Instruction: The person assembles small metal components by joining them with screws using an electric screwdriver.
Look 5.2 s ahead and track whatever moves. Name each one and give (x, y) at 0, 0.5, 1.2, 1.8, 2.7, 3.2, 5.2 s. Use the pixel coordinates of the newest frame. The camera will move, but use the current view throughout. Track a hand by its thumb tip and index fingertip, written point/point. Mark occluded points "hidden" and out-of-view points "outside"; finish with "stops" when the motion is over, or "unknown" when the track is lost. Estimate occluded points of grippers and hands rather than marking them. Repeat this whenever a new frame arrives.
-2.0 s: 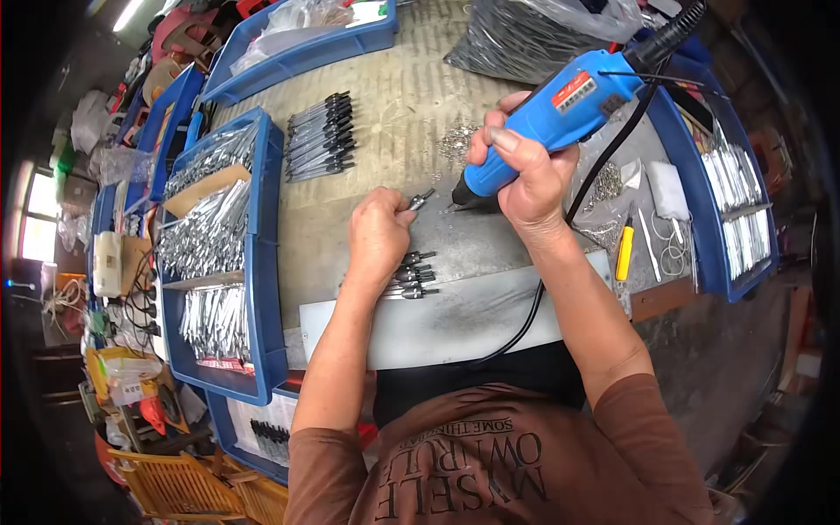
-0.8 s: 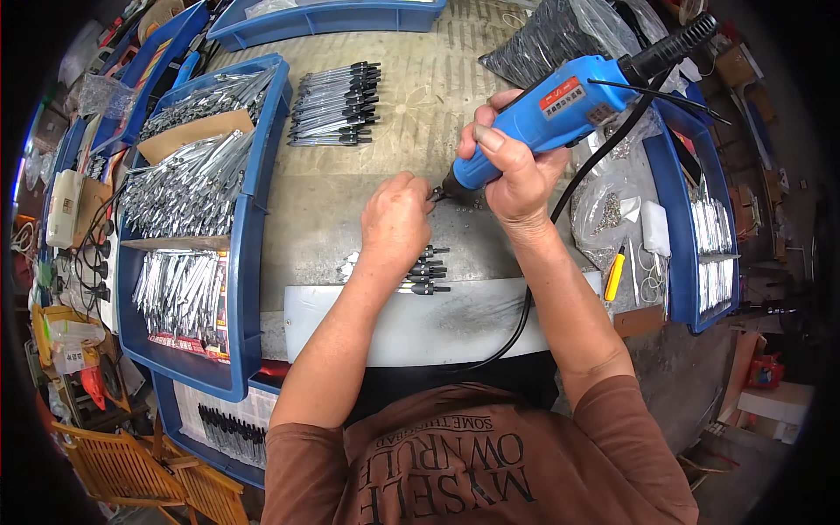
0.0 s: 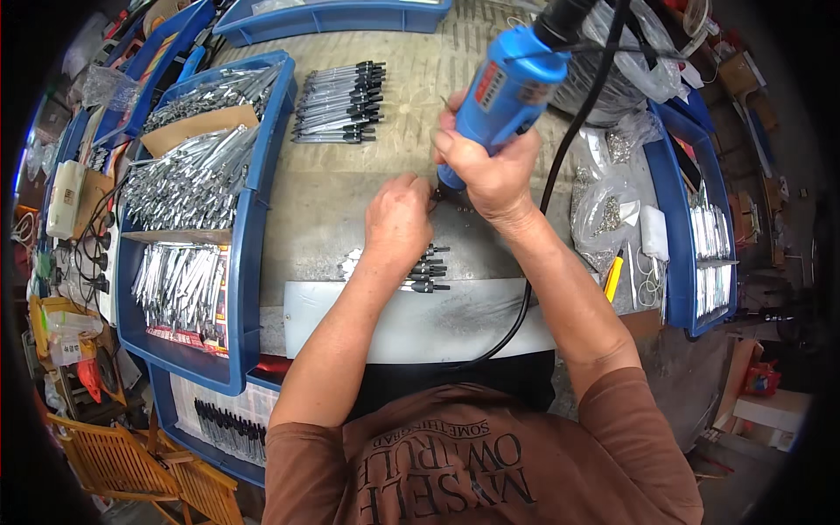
blue electric screwdriver: (505, 94) (621, 158) (619, 171) (599, 169) (526, 109) (606, 173) (625, 165)
metal drawing compass with black head: (420, 205) (444, 225) (440, 228) (442, 229) (447, 230) (434, 224) hidden
left hand: (424, 203)/(426, 197) (451, 226)/(447, 219) (447, 230)/(442, 227) (444, 228)/(445, 229) (447, 227)/(451, 228) (441, 221)/(441, 216) (377, 187)/(377, 178)
right hand: (440, 133)/(451, 103) (573, 155)/(582, 123) (582, 168)/(584, 140) (548, 174)/(553, 141) (466, 158)/(473, 131) (528, 184)/(552, 139) (597, 160)/(595, 136)

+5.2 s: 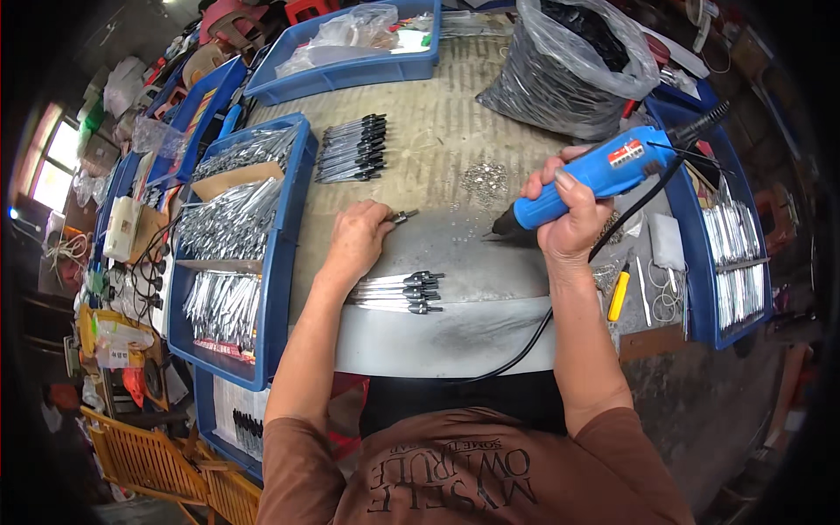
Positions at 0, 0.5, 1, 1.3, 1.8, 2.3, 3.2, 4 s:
blue electric screwdriver: (597, 173) (601, 171) (601, 171) (600, 171) (543, 145) (530, 142) (492, 128) (579, 158)
metal drawing compass with black head: (386, 223) (431, 227) (436, 226) (437, 226) (442, 227) (446, 228) (448, 227) (442, 244)
left hand: (390, 225)/(388, 216) (435, 229)/(432, 222) (441, 228)/(436, 221) (444, 230)/(436, 222) (449, 232)/(442, 225) (452, 230)/(445, 226) (448, 228)/(446, 224) (445, 246)/(439, 242)
right hand: (563, 174)/(566, 151) (567, 172)/(568, 149) (564, 171)/(565, 150) (561, 174)/(561, 151) (495, 160)/(503, 129) (483, 161)/(494, 128) (446, 164)/(452, 138) (532, 166)/(537, 142)

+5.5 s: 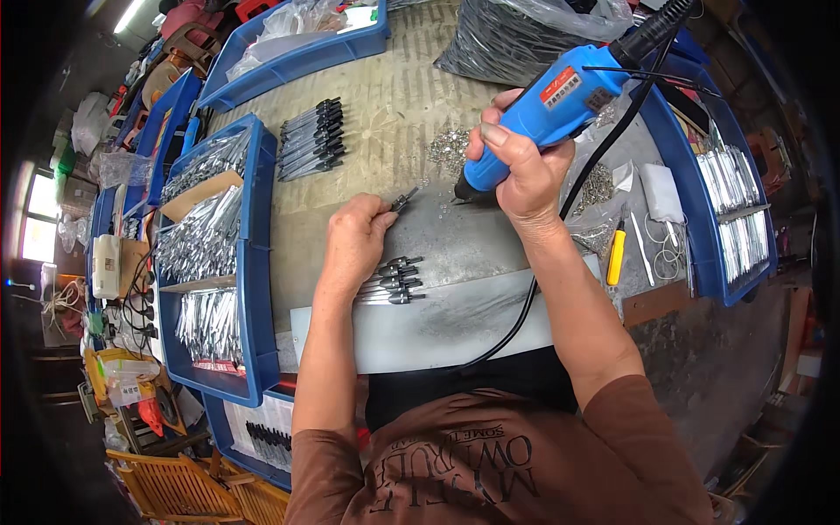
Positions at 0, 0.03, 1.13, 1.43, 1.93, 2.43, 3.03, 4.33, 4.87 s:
blue electric screwdriver: (547, 112) (547, 111) (548, 104) (549, 103) (545, 108) (549, 104) (552, 104) (424, 95) (368, 107)
metal drawing compass with black head: (387, 213) (386, 211) (384, 210) (391, 213) (393, 213) (386, 210) (393, 214) (404, 216) (403, 213)
left hand: (390, 214)/(384, 209) (390, 214)/(384, 209) (385, 211)/(381, 203) (393, 215)/(388, 209) (397, 217)/(389, 213) (388, 211)/(382, 208) (398, 216)/(389, 214) (408, 217)/(403, 217) (402, 216)/(405, 213)
right hand: (493, 128)/(497, 101) (493, 127)/(498, 100) (493, 129)/(492, 99) (491, 129)/(492, 101) (490, 129)/(491, 100) (495, 127)/(495, 96) (496, 128)/(496, 97) (380, 138)/(388, 109) (342, 161)/(351, 130)

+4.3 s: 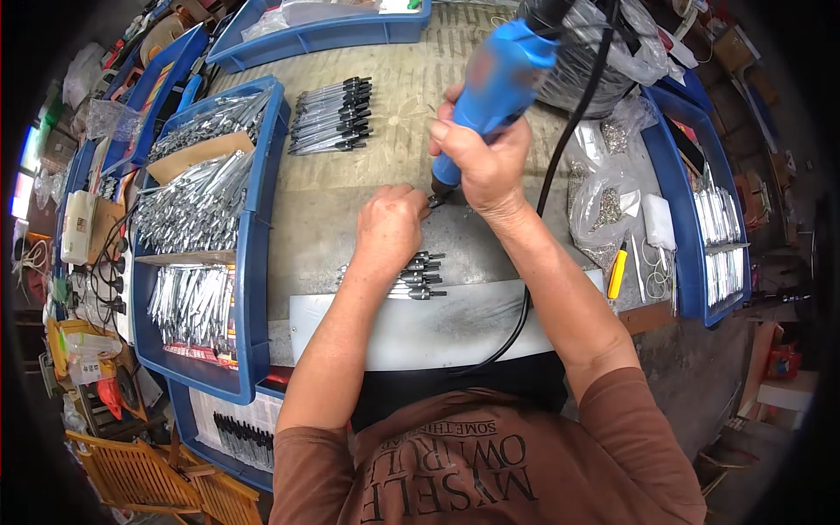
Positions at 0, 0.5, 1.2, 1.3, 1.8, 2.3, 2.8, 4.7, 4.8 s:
blue electric screwdriver: (492, 92) (434, 88) (610, 154) (608, 153) (599, 145) (597, 142) (600, 144) hidden hidden
bunch of metal compasses with black heads: (402, 277) (402, 277) (402, 277) (398, 271) (392, 263) (395, 264) (397, 265) (358, 227) (357, 228)
left hand: (424, 209)/(420, 209) (418, 207)/(422, 205) (409, 259)/(399, 235) (420, 289)/(406, 234) (416, 286)/(406, 237) (418, 281)/(408, 243) (408, 283)/(404, 252) (385, 212)/(359, 184) (384, 214)/(353, 181)
right hand: (440, 124)/(449, 96) (393, 139)/(407, 108) (568, 155)/(571, 127) (567, 154)/(568, 125) (564, 144)/(566, 118) (567, 137)/(565, 115) (574, 136)/(570, 118) unknown

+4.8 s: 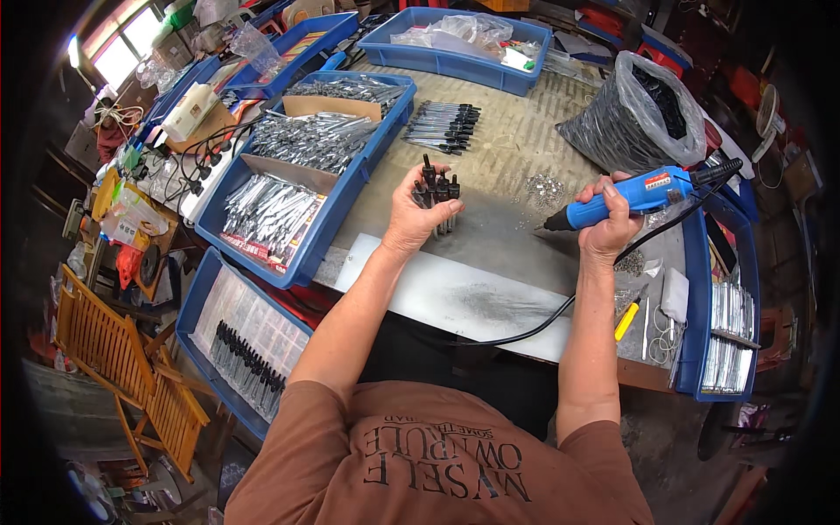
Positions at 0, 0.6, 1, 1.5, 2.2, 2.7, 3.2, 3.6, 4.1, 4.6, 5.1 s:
blue electric screwdriver: hidden (630, 195) (631, 197) (632, 196) (634, 197) (642, 192) (643, 184) (648, 182) (647, 184) (647, 184) (656, 186)
bunch of metal compasses with black heads: (437, 201) (435, 201) (439, 195) (441, 192) (433, 193) (230, 267) (221, 366) (272, 393) (276, 398) stops
left hand: (459, 201)/(446, 171) (457, 197)/(442, 176) (460, 191)/(434, 156) (457, 189)/(436, 158) (453, 184)/(441, 172) (251, 245)/(238, 224) (239, 360)/(231, 350) (292, 395)/(284, 379) (294, 403)/(290, 383) (291, 404)/(287, 381) (290, 400)/(284, 389)

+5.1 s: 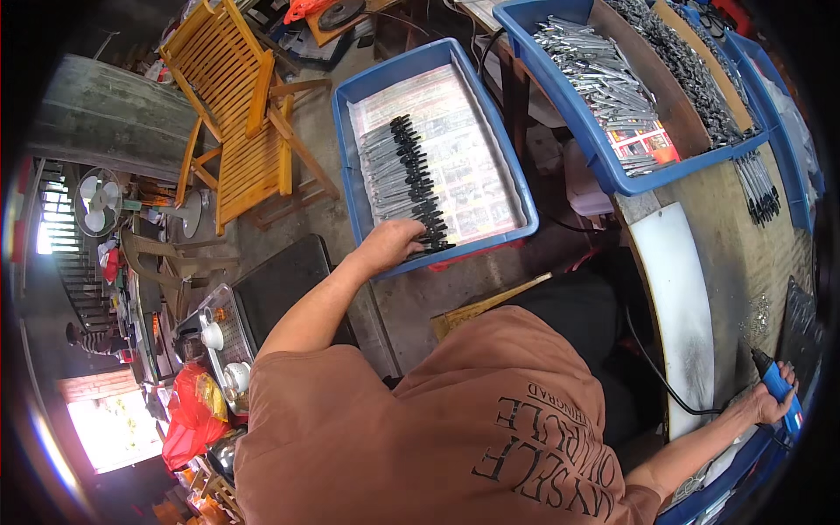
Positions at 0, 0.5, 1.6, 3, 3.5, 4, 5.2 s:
blue electric screwdriver: (780, 391) (777, 393) (777, 396) (775, 387) (776, 378) (778, 391) (775, 413)
left hand: (420, 246)/(423, 231) (416, 241)/(416, 228) (414, 225)/(413, 214) (400, 207)/(397, 187) (421, 239)/(420, 219) (597, 300)/(609, 283) (738, 178)/(742, 177)

